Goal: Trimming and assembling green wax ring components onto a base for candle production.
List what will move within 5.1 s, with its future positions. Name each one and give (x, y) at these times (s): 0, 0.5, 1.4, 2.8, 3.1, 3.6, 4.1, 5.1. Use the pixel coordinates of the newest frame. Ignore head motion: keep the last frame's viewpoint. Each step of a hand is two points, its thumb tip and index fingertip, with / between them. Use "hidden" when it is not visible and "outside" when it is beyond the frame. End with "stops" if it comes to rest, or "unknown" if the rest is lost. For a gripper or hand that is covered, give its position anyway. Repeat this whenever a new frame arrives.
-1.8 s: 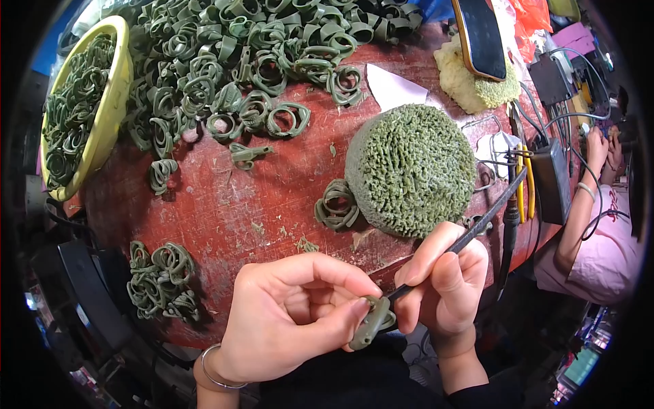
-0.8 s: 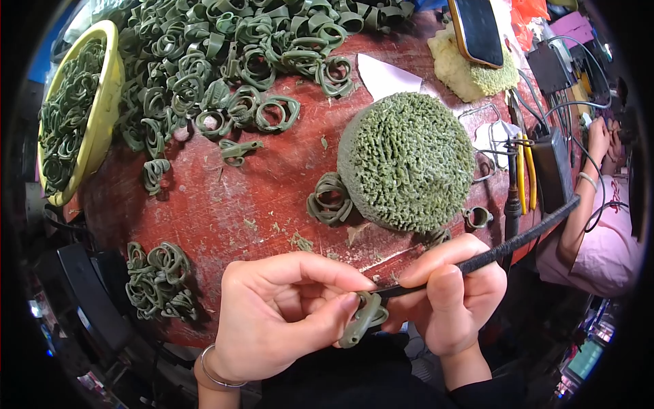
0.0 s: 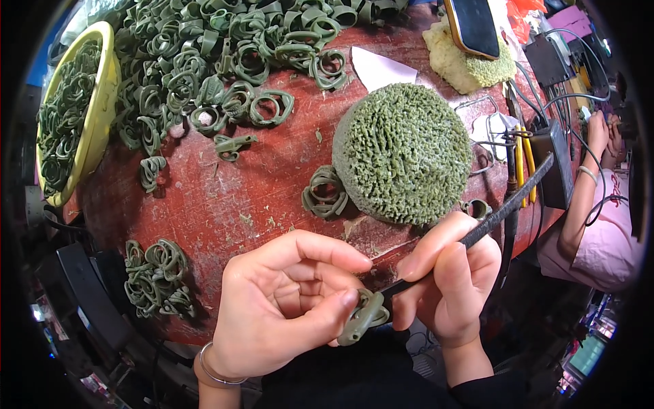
green wax ring cluster: (364, 316) (360, 303) (402, 343) (371, 311) (356, 280) (350, 268) (350, 274) (355, 284)
black carving knife: (473, 236) (492, 251) (464, 330) (498, 342) (491, 334) (476, 365) (471, 367) (454, 385)
left hand: (350, 288)/(349, 259) (355, 281)/(353, 264) (348, 339)/(360, 323) (339, 317)/(327, 309) (327, 306)/(320, 295) (315, 293)/(314, 292) (312, 295)/(307, 299) (314, 311)/(317, 311)
right hand: (452, 251)/(413, 259) (426, 262)/(412, 259) (382, 364)/(422, 322) (453, 368)/(430, 321) (454, 367)/(424, 316) (429, 389)/(426, 332) (424, 382)/(405, 336) (402, 386)/(401, 353)

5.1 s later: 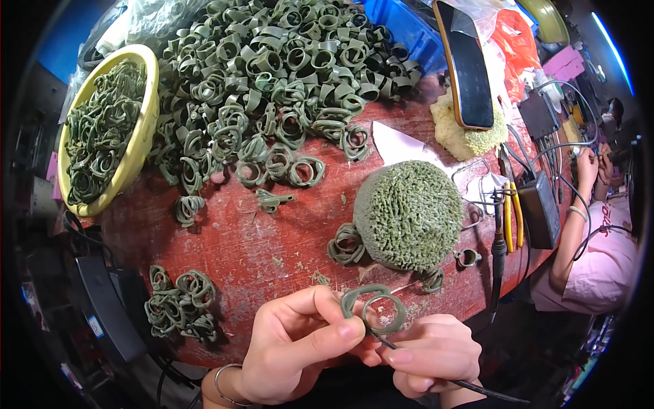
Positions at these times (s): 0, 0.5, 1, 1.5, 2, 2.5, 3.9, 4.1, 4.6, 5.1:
green wax ring cluster: (374, 309) (372, 301) (367, 301) (366, 300) (364, 296) (361, 294) (351, 287) (352, 287) (356, 292) (363, 294)
black carving knife: (448, 377) (458, 366) (446, 371) (451, 366) (448, 363) (448, 358) (455, 348) (453, 359) stops
left hand: (346, 328)/(345, 330) (352, 326)/(336, 326) (335, 321)/(320, 326) (349, 323)/(332, 329) (338, 319)/(322, 324) (339, 317)/(322, 321) (329, 296)/(322, 312) (330, 298)/(320, 313) (333, 299)/(323, 315) (337, 296)/(328, 314)
right hand: (409, 380)/(407, 356) (420, 373)/(418, 349) (400, 380)/(405, 345) (413, 378)/(412, 340) (405, 374)/(403, 339) (414, 363)/(401, 331) (427, 356)/(411, 317) (395, 361)/(390, 328) (421, 355)/(414, 327) (421, 359)/(408, 340)

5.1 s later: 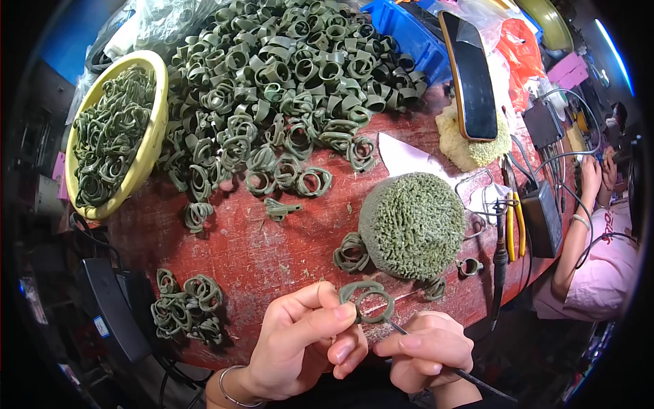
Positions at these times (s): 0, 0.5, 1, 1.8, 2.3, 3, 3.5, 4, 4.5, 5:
green wax ring cluster: (366, 303) (363, 301) (361, 300) (356, 288) (349, 297) (359, 311) (380, 333) (385, 336) (383, 332) (365, 293)
black carving knife: (451, 367) (454, 368) (450, 368) (405, 362) (469, 349) (446, 357) (467, 345) (458, 353) (464, 338) (473, 317)
left hand: (340, 304)/(331, 321) (340, 307)/(331, 321) (338, 307)/(329, 322) (341, 303)/(331, 300) (332, 315)/(314, 295) (343, 331)/(305, 300) (368, 340)/(365, 336) (374, 340)/(368, 334) (371, 333)/(363, 332) (353, 314)/(321, 316)
right hand: (420, 365)/(408, 347) (418, 365)/(420, 336) (404, 375)/(390, 346) (361, 345)/(356, 330) (469, 354)/(450, 324) (429, 367)/(410, 325) (437, 354)/(430, 325) (415, 363)/(423, 329) (455, 349)/(430, 324) (456, 325)/(436, 312)

